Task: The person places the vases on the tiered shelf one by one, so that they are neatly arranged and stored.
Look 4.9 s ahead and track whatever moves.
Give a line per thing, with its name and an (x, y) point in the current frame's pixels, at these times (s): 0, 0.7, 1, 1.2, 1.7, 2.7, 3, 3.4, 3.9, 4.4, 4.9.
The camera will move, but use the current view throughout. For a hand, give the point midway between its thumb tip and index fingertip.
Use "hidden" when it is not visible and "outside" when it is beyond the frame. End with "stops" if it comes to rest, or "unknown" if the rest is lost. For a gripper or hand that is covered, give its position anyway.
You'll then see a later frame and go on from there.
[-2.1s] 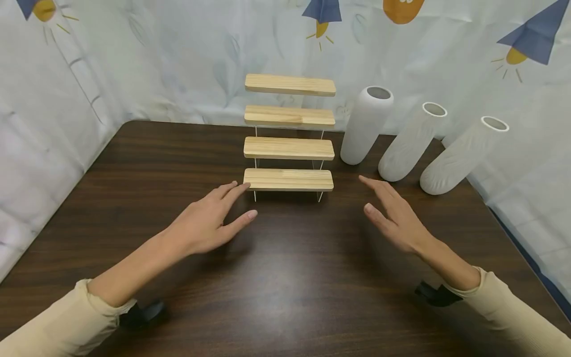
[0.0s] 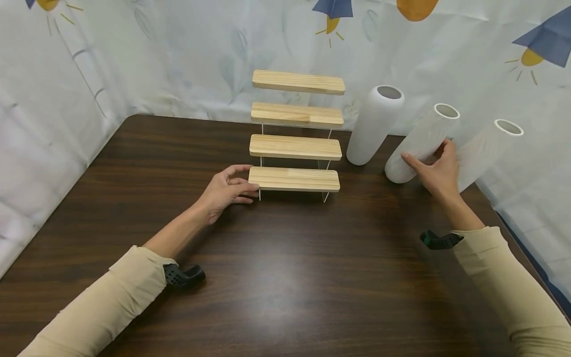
white textured vase: (421, 144) (421, 144) (422, 144) (422, 144) (421, 145) (422, 147) (423, 146) (424, 146) (426, 146) (433, 136) (425, 128)

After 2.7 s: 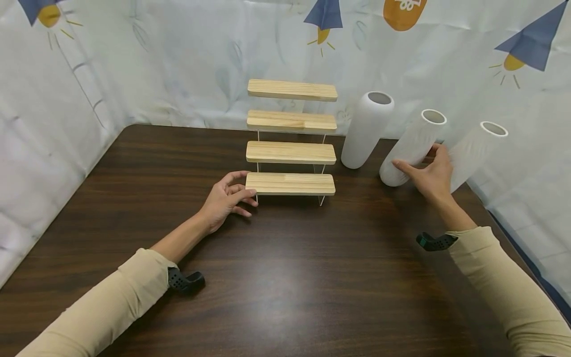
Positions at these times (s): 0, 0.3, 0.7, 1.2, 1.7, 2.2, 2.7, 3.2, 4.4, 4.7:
white textured vase: (412, 149) (412, 148) (413, 148) (415, 147) (421, 138) (412, 130) (400, 125) (369, 130) (304, 143) (291, 144)
right hand: (404, 152) (405, 152) (405, 152) (407, 152) (412, 146) (403, 140) (390, 136) (358, 141) (295, 153) (283, 154)

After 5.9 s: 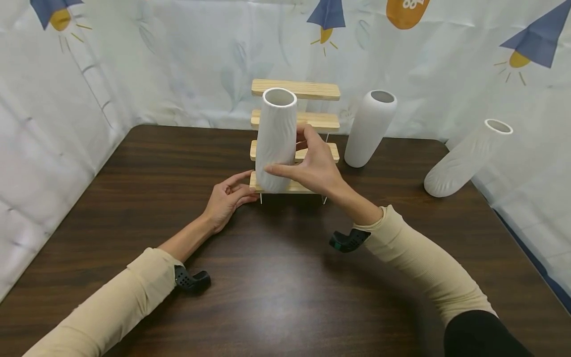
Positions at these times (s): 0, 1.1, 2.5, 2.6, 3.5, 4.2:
right hand: (268, 149) (276, 162) (354, 171) (363, 171) (404, 181) (450, 186)

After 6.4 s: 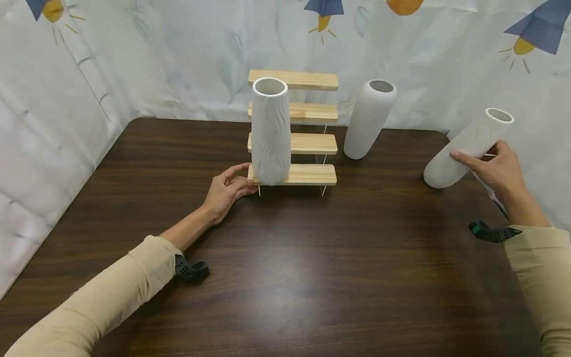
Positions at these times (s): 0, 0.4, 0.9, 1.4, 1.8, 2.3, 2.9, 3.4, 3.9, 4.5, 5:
white textured vase: (467, 149) (467, 149) (467, 148) (468, 149) (470, 150) (469, 147) (452, 142) (435, 141) (412, 142) (379, 142) (354, 142)
right hand: (461, 152) (461, 152) (462, 153) (464, 152) (467, 151) (464, 149) (442, 145) (423, 143) (401, 143) (368, 142) (344, 144)

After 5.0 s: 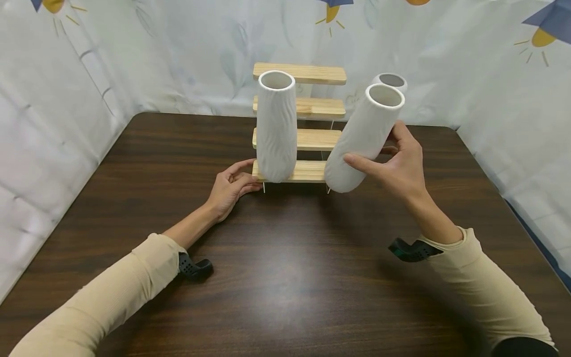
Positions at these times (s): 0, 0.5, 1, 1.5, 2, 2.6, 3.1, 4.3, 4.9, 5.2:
white textured vase: (363, 139) (342, 134) (336, 130) stops
smooth white rounded vase: (389, 83) (389, 83) (389, 83) (389, 83) (389, 83) (389, 83) (389, 83) (378, 114) stops
right hand: (353, 140) (332, 135) (328, 129) (328, 131) (328, 132) (334, 156) (359, 146) (376, 111) stops

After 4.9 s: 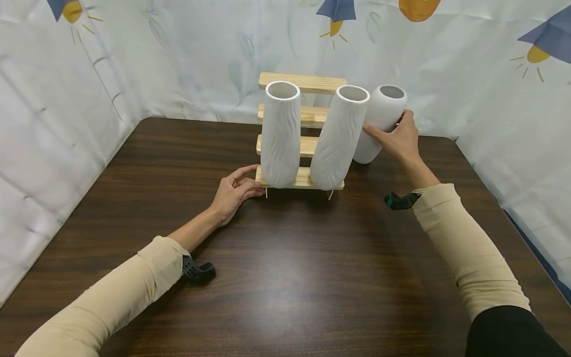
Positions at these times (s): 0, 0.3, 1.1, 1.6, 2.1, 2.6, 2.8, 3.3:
smooth white rounded vase: (379, 123) (380, 123) (382, 127) (385, 133) (396, 108) (410, 74) (412, 65) (415, 32)
right hand: (374, 117) (374, 117) (378, 124) (383, 128) (393, 102) (407, 68) (409, 58) (414, 23)

